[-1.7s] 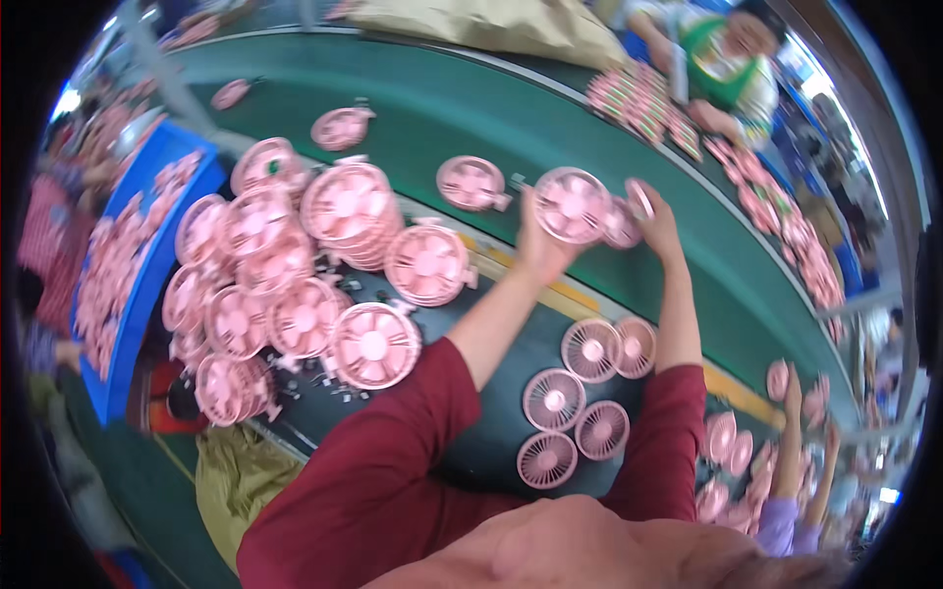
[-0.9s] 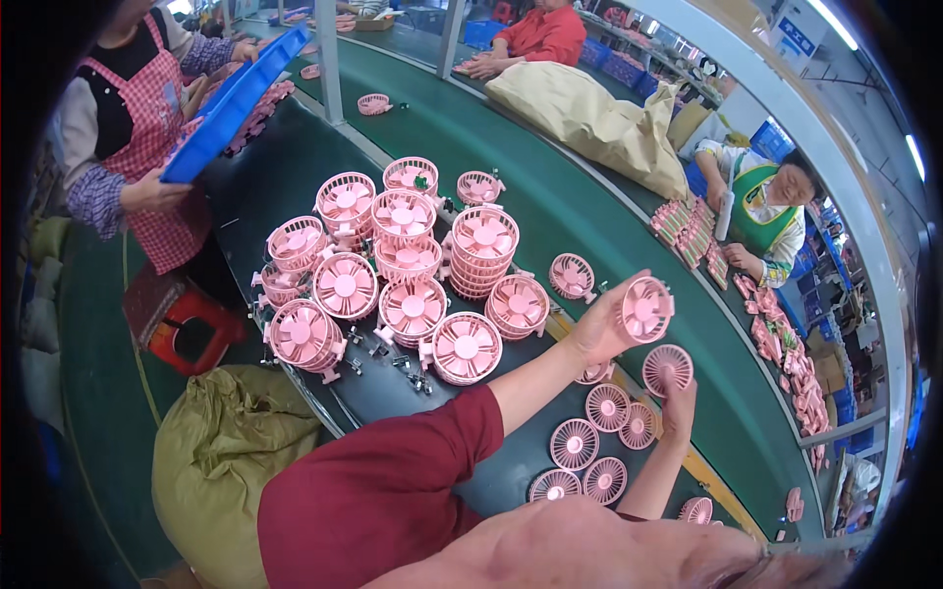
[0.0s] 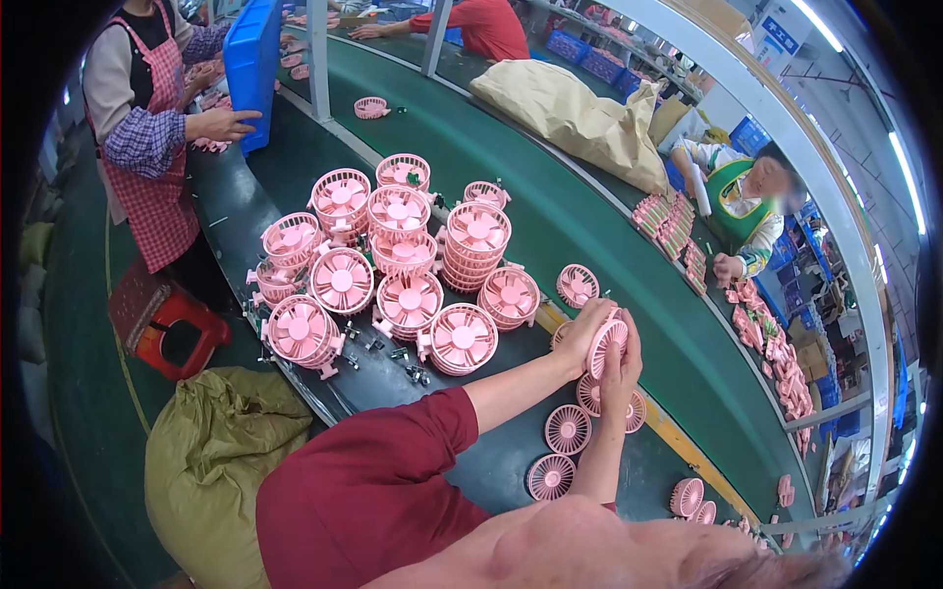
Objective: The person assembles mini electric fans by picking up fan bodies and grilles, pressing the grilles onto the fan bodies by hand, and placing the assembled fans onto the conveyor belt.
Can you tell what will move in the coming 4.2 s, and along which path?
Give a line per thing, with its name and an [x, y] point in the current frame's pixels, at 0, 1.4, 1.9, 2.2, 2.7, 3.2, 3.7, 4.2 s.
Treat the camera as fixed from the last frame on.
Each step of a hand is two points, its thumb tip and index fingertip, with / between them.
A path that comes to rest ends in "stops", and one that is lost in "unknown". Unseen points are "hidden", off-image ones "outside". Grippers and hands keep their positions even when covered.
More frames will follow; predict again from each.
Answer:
pink fan body: [603, 348] [610, 374] [590, 333] [595, 337] [598, 327] [620, 335] [731, 426] [731, 426]
pink fan body: [578, 286] [578, 286] [578, 286] [578, 286] [578, 286] [578, 286] [652, 361] [667, 370]
round pink fan grille: [611, 349] [620, 375] [599, 343] [601, 343] [603, 332] [623, 340] [734, 427] [734, 427]
round pink fan grille: [634, 411] [634, 411] [634, 411] [634, 411] [634, 411] [634, 411] [636, 413] [686, 406]
left hand: [603, 303]/[610, 304] [632, 344]/[625, 327] [588, 298]/[603, 304] [614, 339]/[618, 327] [601, 314]/[611, 307] [641, 337]/[644, 323] [633, 342]/[642, 330] [634, 327]/[635, 328]
right hand: [609, 341]/[621, 314] [640, 345]/[638, 334] [589, 347]/[616, 317] [633, 338]/[614, 314] [604, 336]/[622, 315] [648, 337]/[641, 320] [597, 426]/[629, 394] [661, 392]/[658, 385]

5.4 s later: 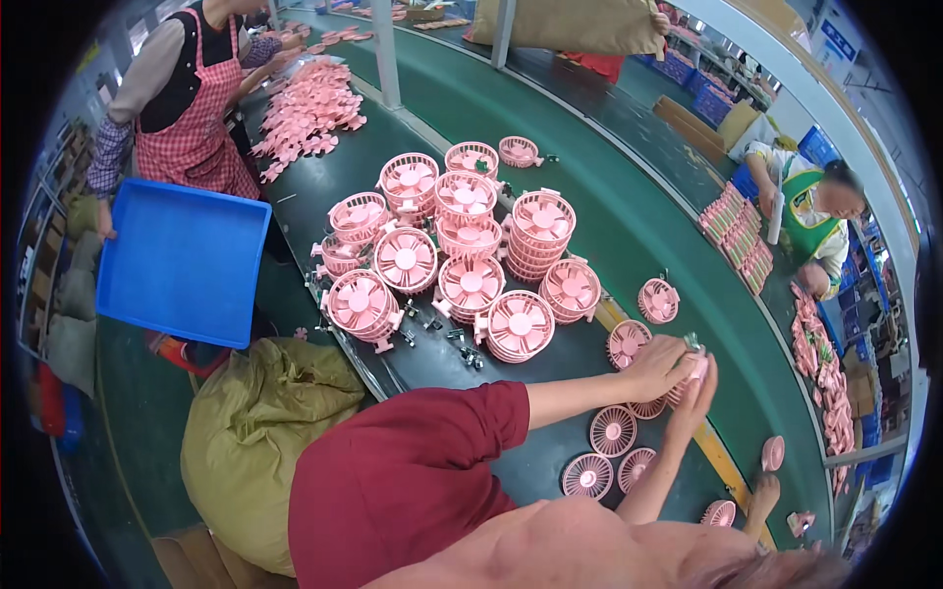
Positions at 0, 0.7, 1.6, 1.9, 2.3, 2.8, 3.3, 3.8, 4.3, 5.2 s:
pink fan body: [682, 377] [709, 442] [709, 442] [709, 442] [709, 442] [709, 442] [709, 442] [709, 442] hidden hidden
pink fan body: [629, 345] [646, 352] [678, 368] [676, 373] [675, 371] [677, 361] [683, 371] [679, 363] [749, 448] [766, 470]
pink fan body: [519, 152] [519, 152] [519, 152] [519, 152] [519, 152] [519, 152] [519, 152] [519, 152] [519, 152] [628, 249]
round pink fan grille: [693, 381] [712, 442] [712, 442] [712, 442] [712, 442] [712, 442] [712, 442] [712, 442] hidden hidden
round pink fan grille: [647, 402] [647, 399] [691, 396] [726, 395] [689, 373] [685, 365] [690, 375] [685, 367] [751, 448] [768, 470]
round pink fan grille: [638, 471] [638, 471] [638, 471] [638, 471] [638, 471] [638, 471] [638, 471] [638, 471] [638, 471] [664, 453]
left hand: [685, 367]/[686, 350] [643, 336]/[643, 324] [680, 345]/[683, 342] [680, 349]/[680, 351] [681, 342]/[694, 359] [681, 338]/[690, 345] [691, 341]/[704, 348] [680, 346]/[691, 347] [665, 343]/[672, 322] [627, 255]/[635, 234]
right hand: [693, 378]/[708, 358] [642, 400]/[665, 370] [714, 383]/[707, 390] [730, 395]/[728, 405] [677, 375]/[682, 380] [668, 372]/[688, 352] [657, 378]/[703, 350] [676, 367]/[695, 348] [718, 435]/[745, 432] [628, 461]/[670, 429]

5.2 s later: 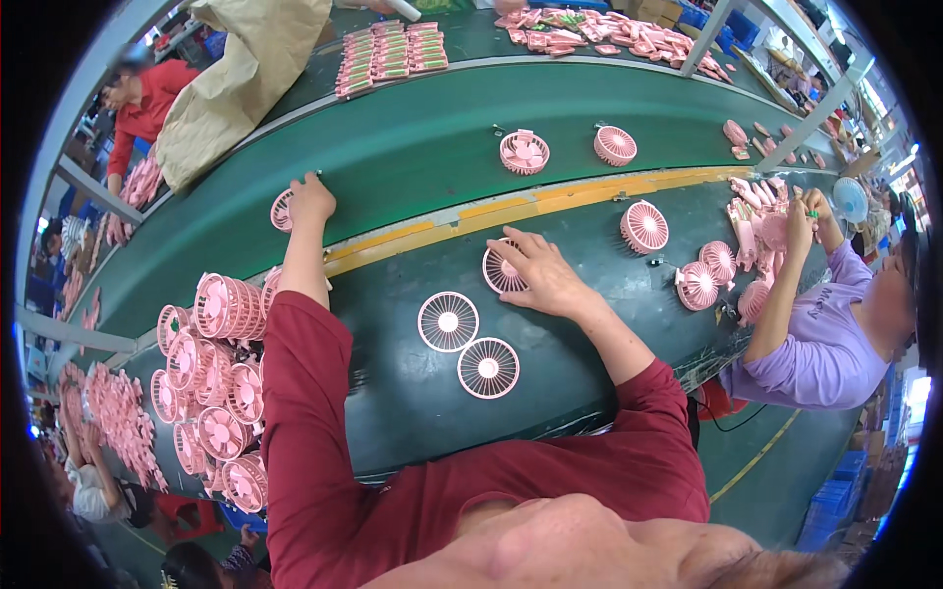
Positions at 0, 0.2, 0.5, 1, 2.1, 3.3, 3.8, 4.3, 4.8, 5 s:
pink fan body: [290, 209] [336, 204] [365, 205] [330, 289] [357, 266] [451, 254] stops
pink fan body: [281, 376] [281, 376] [281, 376] [281, 376] [281, 376] [281, 376] [281, 376] [277, 403] [327, 339] [344, 326]
round pink fan grille: [508, 267] [509, 265] [507, 232] [421, 212] [405, 222] [442, 262] stops
round pink fan grille: [448, 321] [448, 321] [448, 321] [448, 321] [448, 321] [431, 292] [327, 330] [283, 371] [317, 351] [333, 340]
left hand: [319, 195]/[306, 176] [336, 181]/[323, 164] [354, 188]/[347, 183] [391, 203]/[399, 197] [408, 215]/[398, 203] [311, 334]/[304, 320] [255, 401]/[247, 387] [258, 413]/[244, 399] [299, 341]/[299, 306] [311, 328]/[320, 292]
right hand: [506, 299]/[493, 243] [510, 296]/[497, 249] [510, 241]/[508, 226] [434, 206]/[429, 169] [423, 206]/[416, 185] [425, 296]/[425, 280] [348, 353]/[311, 309] [304, 377]/[261, 339] [331, 412]/[296, 309] [340, 399]/[312, 298]

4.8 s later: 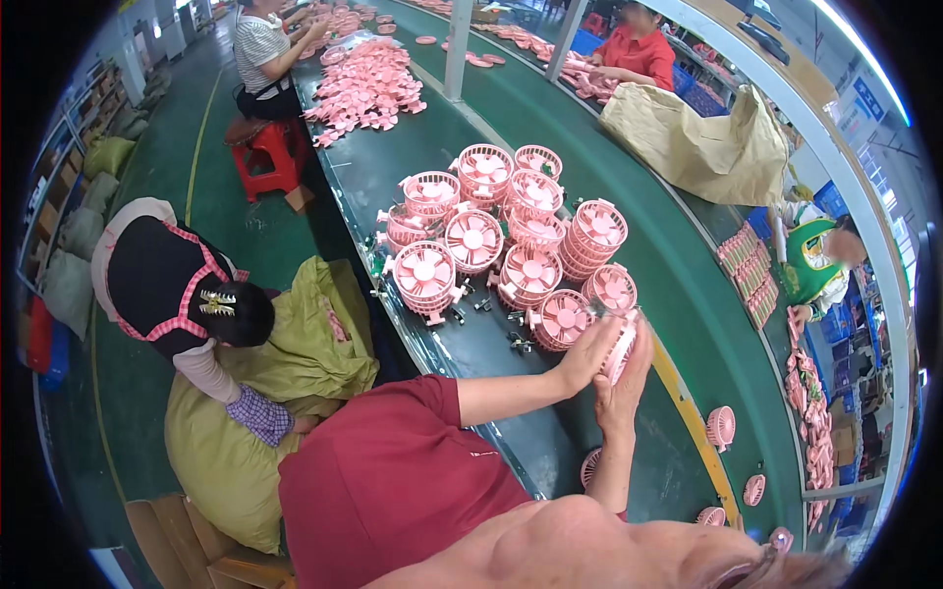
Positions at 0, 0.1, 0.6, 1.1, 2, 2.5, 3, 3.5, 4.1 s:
pink fan body: [613, 348] [623, 358] [632, 373] [660, 376] [635, 359] [649, 357] [653, 361] [661, 363] [699, 401]
round pink fan grille: [625, 352] [632, 361] [639, 378] [671, 379] [652, 367] [667, 377] [662, 368] [667, 367] [701, 403]
left hand: [610, 326]/[626, 315] [620, 333]/[638, 329] [639, 381]/[651, 353] [659, 391]/[671, 366] [634, 328]/[652, 335] [654, 325]/[669, 340] [657, 328]/[669, 339] [661, 369]/[673, 348] [638, 381]/[647, 364]
right hand: [593, 380]/[640, 322] [602, 383]/[650, 333] [663, 380]/[641, 349] [675, 383]/[661, 355] [652, 369]/[662, 346] [695, 389]/[670, 349] [644, 364]/[679, 349] [671, 369]/[665, 343] [696, 389]/[713, 392]

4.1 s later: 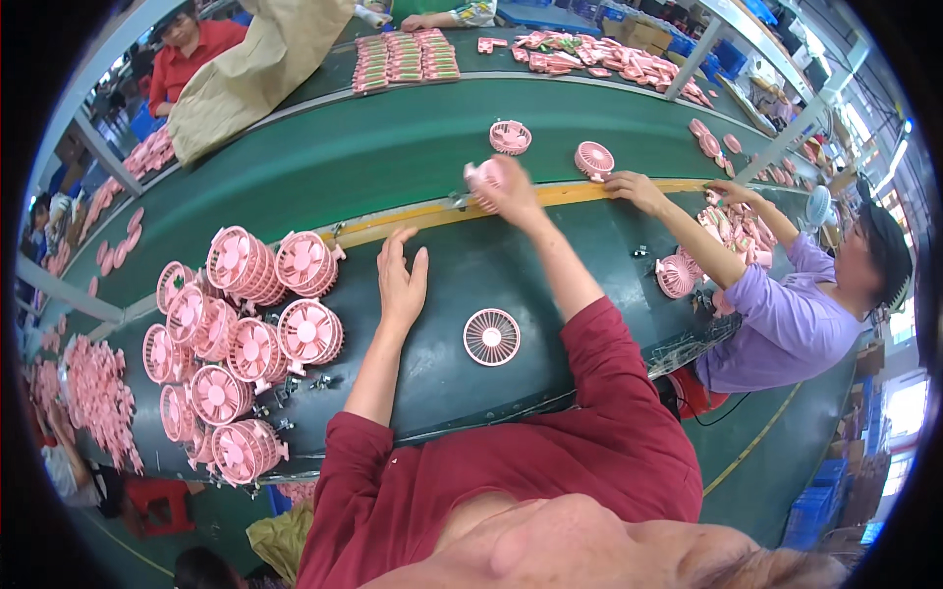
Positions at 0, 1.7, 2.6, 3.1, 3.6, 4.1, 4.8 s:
pink fan body: [486, 181] [647, 162] stops
pink fan body: [510, 137] [425, 225] [390, 221] [503, 156] [584, 128] stops
round pink fan grille: [491, 180] [649, 159] stops
round pink fan grille: [492, 337] [490, 280] [400, 215] [507, 155] [583, 123] stops
left hand: [421, 252]/[409, 232] [397, 213]/[419, 202] [404, 222]/[395, 206] [458, 235]/[450, 215] [449, 241]/[449, 229] [443, 241]/[445, 231] [528, 390]/[525, 386]
right hand: [469, 180]/[489, 158] [488, 290]/[475, 257] [420, 215]/[407, 197] [490, 160]/[513, 132] [477, 200]/[480, 192] [473, 194]/[476, 189] [467, 190]/[472, 186]

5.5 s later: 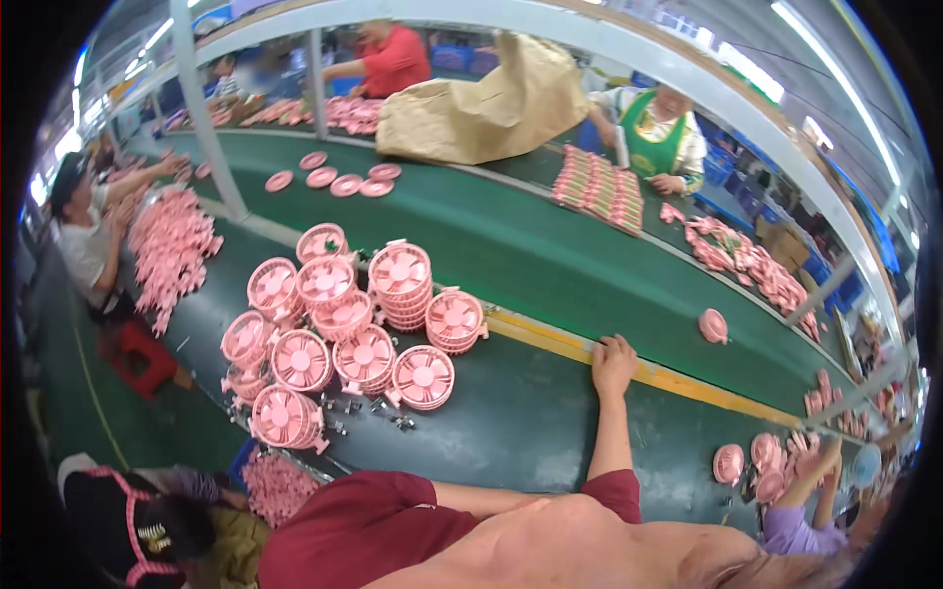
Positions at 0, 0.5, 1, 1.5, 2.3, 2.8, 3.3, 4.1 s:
left hand: [577, 529]/[564, 529] [579, 532]/[578, 528] [580, 536]/[583, 528] [577, 533]/[578, 524] [580, 533]/[579, 523] [594, 543]/[592, 533] [584, 535]/[581, 526] [584, 537]/[583, 529]

